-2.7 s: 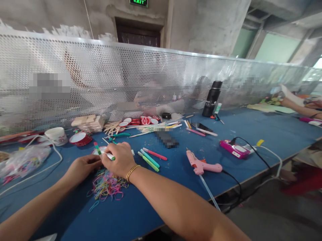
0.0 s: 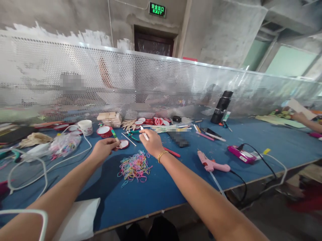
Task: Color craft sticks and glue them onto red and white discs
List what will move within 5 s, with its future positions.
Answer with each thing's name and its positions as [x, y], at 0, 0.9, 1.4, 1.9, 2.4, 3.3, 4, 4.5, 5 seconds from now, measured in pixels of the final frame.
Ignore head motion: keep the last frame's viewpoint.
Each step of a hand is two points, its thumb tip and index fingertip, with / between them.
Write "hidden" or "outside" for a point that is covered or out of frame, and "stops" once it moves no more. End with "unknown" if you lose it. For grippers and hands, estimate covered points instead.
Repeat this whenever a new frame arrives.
craft stick colored red and green: [115, 137] [118, 139] [119, 138] [119, 138] [119, 138] [120, 139] [125, 138] [129, 138] [142, 133]
white marker with green end: [144, 134] [145, 150] [148, 154] stops
left hand: [124, 141]/[120, 145] [126, 143]/[121, 147] [126, 143]/[122, 147] [125, 142]/[122, 147] [126, 142]/[122, 147] [127, 143]/[123, 149] [132, 145]/[127, 149] [135, 146]/[131, 148] [123, 144]/[120, 145]
right hand: [141, 135]/[140, 133] [146, 148]/[149, 148] [177, 143]/[182, 137] [177, 142]/[181, 130] [181, 133]/[185, 130] [155, 134]/[153, 135] [129, 148]/[128, 141] [132, 145]/[132, 142] [142, 138]/[143, 141]

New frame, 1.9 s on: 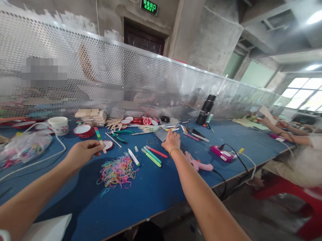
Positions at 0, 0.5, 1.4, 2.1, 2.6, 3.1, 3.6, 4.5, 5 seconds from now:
craft stick colored red and green: [100, 140] [101, 140] [101, 141] [107, 141] [113, 140] [129, 135] [121, 141] [119, 133] [115, 134]
left hand: [108, 145]/[104, 150] [108, 145]/[104, 150] [110, 146]/[106, 152] [115, 148]/[110, 152] [119, 150]/[115, 151] [105, 147]/[102, 148] [113, 145]/[109, 149] [122, 138]/[119, 141] [119, 138]/[117, 141]
right hand: [165, 143]/[169, 131] [169, 134]/[173, 132] [143, 136]/[140, 136] [112, 152]/[111, 144] [116, 148]/[117, 145] [128, 140]/[129, 143] [121, 145]/[122, 147] [120, 136]/[122, 144] [137, 125]/[134, 131]

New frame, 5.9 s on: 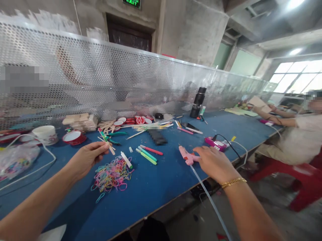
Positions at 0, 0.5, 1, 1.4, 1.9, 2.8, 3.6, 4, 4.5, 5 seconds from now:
craft stick colored red and green: [107, 142] [108, 142] [110, 145] [110, 145] [107, 144] [105, 146] [100, 141] [101, 140] [99, 141] [98, 141]
pink hot glue gun: [189, 157] [187, 157] [176, 138] [133, 146] [126, 146] [124, 149] [118, 156] [114, 162] [111, 168] [111, 167]
left hand: [111, 145]/[111, 146] [112, 146]/[113, 149] [115, 147]/[114, 150] [114, 149]/[113, 149] [110, 146]/[111, 146] [106, 146]/[106, 146] [103, 144]/[101, 144] [105, 145]/[103, 143] [99, 146]/[99, 140] [101, 145]/[100, 139]
right hand: [202, 156]/[194, 152] [199, 159]/[192, 156] [167, 145]/[168, 144] [121, 154]/[128, 153] [111, 158]/[119, 154] [110, 161]/[117, 157] [115, 170]/[120, 155] [113, 175]/[117, 163] [113, 186]/[114, 165] [114, 182]/[115, 168]

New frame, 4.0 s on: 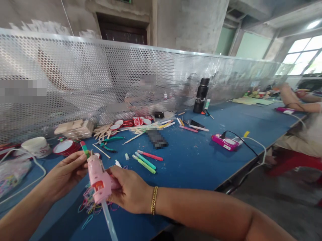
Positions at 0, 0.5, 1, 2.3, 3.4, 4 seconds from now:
craft stick colored red and green: [87, 153] [86, 154] [84, 154] [84, 163] stops
pink hot glue gun: [101, 179] [96, 188] [94, 189] [110, 170] stops
left hand: [91, 159]/[89, 156] [86, 159]/[87, 152] [88, 158]/[88, 151] [82, 159]/[86, 158] stops
right hand: [98, 199]/[104, 181] [97, 213]/[100, 184] [95, 211]/[100, 189] [112, 178]/[107, 188] [113, 177]/[109, 186] [113, 177]/[109, 187]

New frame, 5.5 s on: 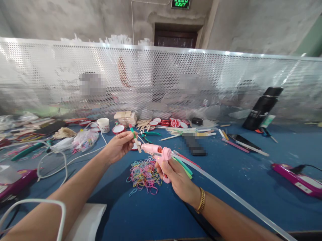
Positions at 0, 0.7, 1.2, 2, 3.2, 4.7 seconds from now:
craft stick colored red and green: [135, 138] [134, 136] [133, 136] [129, 132] [133, 133] [117, 118]
pink hot glue gun: [159, 155] [159, 155] [159, 155] [158, 157] [245, 181] [250, 188]
black smartphone: [194, 145] [194, 145] [194, 145] [194, 145] [194, 145] [144, 142]
left hand: [134, 135]/[136, 134] [132, 133]/[134, 133] [131, 132]/[133, 131] [128, 130]/[130, 129] [132, 134]/[135, 131] [115, 115]/[116, 114]
right hand: [163, 160]/[156, 168] [163, 161]/[156, 168] [162, 162]/[155, 169] [162, 163]/[155, 169] [257, 189]/[248, 178] [137, 145]/[149, 134]

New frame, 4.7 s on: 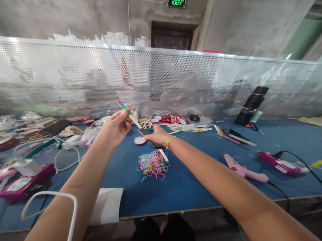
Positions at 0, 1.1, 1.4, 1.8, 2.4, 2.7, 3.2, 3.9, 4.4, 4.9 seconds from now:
craft stick colored red and green: [130, 114] [187, 130] [182, 138] [179, 143] [177, 145] [175, 147] [172, 147] [171, 143] stops
black smartphone: [149, 137] [121, 151] stops
short thin wooden stick: hidden hidden hidden [167, 132] [171, 125] [169, 126] hidden hidden hidden hidden
left hand: [128, 111]/[129, 110] [189, 125]/[190, 126] [182, 133]/[183, 135] [179, 138]/[181, 138] [176, 139]/[177, 142] [175, 140]/[176, 143] [171, 142]/[173, 141] [166, 135]/[171, 136] [150, 141]/[142, 130] [134, 147]/[126, 132]
right hand: [144, 139]/[153, 129] [172, 133]/[176, 129] [177, 120]/[173, 127] [174, 125]/[169, 133] [174, 123]/[168, 132] [174, 124]/[169, 132] [170, 128]/[166, 135] [171, 127]/[170, 132] [174, 126]/[172, 130] [172, 128]/[170, 132]

